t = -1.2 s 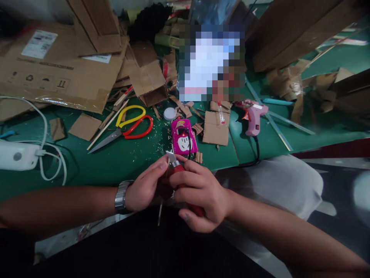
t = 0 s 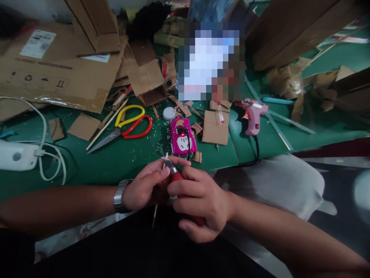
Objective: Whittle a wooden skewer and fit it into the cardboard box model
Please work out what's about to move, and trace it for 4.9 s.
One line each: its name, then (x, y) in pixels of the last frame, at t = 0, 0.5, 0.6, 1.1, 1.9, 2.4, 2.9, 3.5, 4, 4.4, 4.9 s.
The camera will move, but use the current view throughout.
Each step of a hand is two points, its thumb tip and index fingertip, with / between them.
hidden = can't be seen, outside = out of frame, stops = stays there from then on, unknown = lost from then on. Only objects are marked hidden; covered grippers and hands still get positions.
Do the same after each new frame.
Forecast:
wooden skewer: (160, 192) (160, 191) (161, 191) (159, 191) (159, 192) (160, 191) (158, 191) (159, 185) (158, 184) (159, 181) (157, 179)
left hand: (171, 165)/(187, 164) (169, 159)/(189, 165) (169, 159)/(190, 165) (170, 163)/(185, 162) (171, 164)/(187, 165) (169, 162)/(184, 163) (170, 162)/(186, 167) (169, 158)/(182, 164) (172, 157)/(184, 170) (172, 159)/(181, 165) (171, 155)/(178, 165)

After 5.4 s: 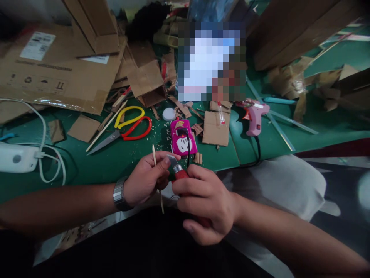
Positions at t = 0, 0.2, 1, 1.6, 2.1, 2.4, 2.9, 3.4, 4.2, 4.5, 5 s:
wooden skewer: (158, 179) (158, 180) (164, 185) (163, 181) (165, 178) (165, 179) (164, 182) (168, 173) (168, 171) (169, 170) (173, 181)
red utility knife: (185, 182) (188, 179) (245, 131) (246, 126) (251, 111) (251, 106) stops
tall cardboard model with base: (95, 25) (95, 25) (95, 25) (95, 25) (95, 25) (95, 25) (95, 25) (95, 25) outside outside hidden
small folded cardboard box: (147, 83) (147, 83) (147, 83) (147, 83) (147, 83) (147, 83) (140, 80) (92, 8) (92, 33) (82, 27) (97, 103)
left hand: (174, 154)/(176, 159) (167, 153)/(164, 177) (170, 164)/(177, 172) (169, 162)/(180, 172) (175, 165)/(181, 171) (171, 163)/(175, 170) (173, 168)/(176, 180) (175, 168)/(179, 181) (172, 166)/(179, 183) (172, 167)/(179, 183) (178, 185)/(179, 198)
right hand: (185, 224)/(182, 213) (187, 219)/(182, 209) (218, 135)/(224, 121) (220, 131)/(224, 123) (213, 133)/(219, 117) (205, 127)/(201, 118) (152, 99)/(148, 93) (102, 39)/(96, 14) (93, 27)/outside outside (107, 53)/outside

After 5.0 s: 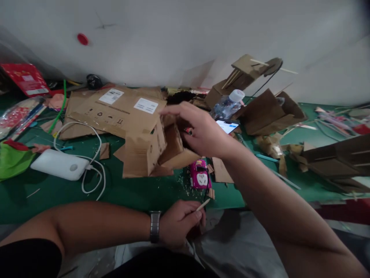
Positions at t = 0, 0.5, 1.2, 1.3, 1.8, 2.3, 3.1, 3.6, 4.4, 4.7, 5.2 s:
wooden skewer: (198, 209) (207, 234) (211, 256) (211, 260) (212, 260) (212, 261) (213, 275) stops
tall cardboard model with base: (151, 148) (164, 173) (165, 177) (163, 176) (162, 177) (158, 177) (149, 180) (151, 180) (144, 174) (146, 171) (148, 176)
small folded cardboard box: (172, 148) (182, 176) (178, 186) (177, 185) (175, 191) (171, 187) (160, 197) (165, 198) (155, 185) (158, 178) (162, 187)
left hand: (206, 212)/(202, 227) (207, 242)/(205, 251) (205, 258)/(203, 262) (203, 262)/(201, 264) (204, 260)/(201, 260) (204, 259)/(201, 262) (203, 272)/(196, 270) (203, 272)/(195, 270) (201, 274)/(195, 272) stops
right hand: (186, 129)/(159, 112) (188, 161)/(169, 151) (191, 200)/(188, 197) (191, 197)/(187, 198) (187, 205)/(185, 201) (189, 208)/(184, 204) (177, 216)/(174, 208) (177, 218)/(178, 213) (167, 203)/(164, 198) (156, 199)/(156, 173) (170, 194)/(160, 174)

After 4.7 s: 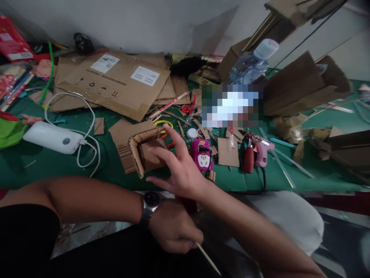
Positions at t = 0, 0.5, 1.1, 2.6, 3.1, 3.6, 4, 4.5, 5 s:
wooden skewer: (205, 254) (206, 252) (197, 261) (204, 252) (202, 205) (196, 185) (266, 210) (224, 157) (193, 142)
tall cardboard model with base: (140, 147) (143, 152) (172, 178) (157, 146) (157, 146) (157, 146) (157, 146) (157, 146) (157, 141)
small folded cardboard box: (153, 154) (157, 164) (195, 191) (169, 153) (169, 153) (169, 153) (169, 153) (169, 153) (166, 151)
left hand: (192, 247)/(188, 246) (192, 246)/(188, 243) (185, 262)/(182, 256) (191, 246)/(187, 243) (206, 211)/(202, 226) (198, 191)/(198, 207) (214, 236)/(220, 224) (187, 221)/(183, 221) (159, 169)/(154, 158)
right hand: (150, 177)/(150, 149) (167, 173)/(155, 151) (205, 193)/(186, 174) (184, 163)/(178, 154) (215, 174)/(210, 166) (205, 197)/(191, 187) (223, 169)/(214, 163) (213, 166)/(205, 165) (182, 164)/(180, 161)

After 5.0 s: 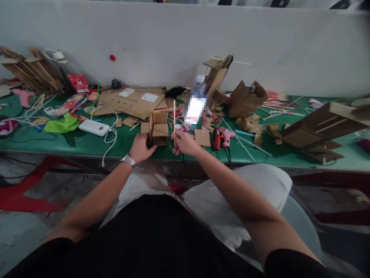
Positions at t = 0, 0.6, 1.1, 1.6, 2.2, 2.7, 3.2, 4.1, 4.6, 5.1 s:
wooden skewer: (175, 124) (174, 125) (169, 125) (177, 159) (185, 165) (182, 170) (182, 169) (189, 168) (186, 164) (184, 164)
tall cardboard model with base: (155, 127) (158, 129) (158, 130) (159, 132) (160, 127) (166, 128) (164, 127) (166, 133) (164, 134) (163, 135)
small folded cardboard box: (160, 133) (161, 134) (163, 134) (168, 138) (166, 135) (169, 135) (168, 134) (168, 138) (167, 139) (166, 140)
left hand: (156, 145)/(153, 138) (159, 147)/(154, 142) (161, 146)/(155, 139) (163, 150)/(148, 128) (163, 147)/(159, 133) (165, 149)/(161, 130) (165, 149)/(159, 134) (166, 152)/(163, 133) unknown
right hand: (168, 136)/(169, 139) (166, 145)/(169, 143) (175, 136)/(176, 138) (175, 136)/(173, 140) (170, 142)/(169, 149) (167, 149)/(164, 155) (169, 147)/(169, 152) (173, 149)/(173, 144) (176, 149)/(178, 147) (172, 149)/(175, 145)

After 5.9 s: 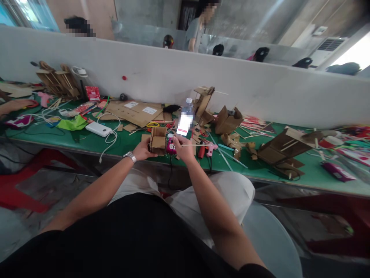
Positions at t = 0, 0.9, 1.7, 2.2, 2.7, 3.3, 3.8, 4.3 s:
wooden skewer: (191, 145) (170, 130) (164, 137) (167, 137) (165, 137) (169, 135) (167, 135) (183, 130)
left hand: (157, 156)/(155, 142) (157, 155)/(155, 142) (158, 149)/(154, 139) (158, 146)/(153, 139) (158, 146)/(153, 140) (158, 147)/(153, 140) (158, 146)/(152, 139) (155, 147)/(151, 139)
right hand: (170, 141)/(171, 137) (167, 144)/(169, 139) (164, 146)/(166, 141) (163, 147)/(165, 144) (163, 148)/(165, 144) (163, 148)/(165, 144) (163, 147)/(164, 144) (169, 139)/(169, 137)

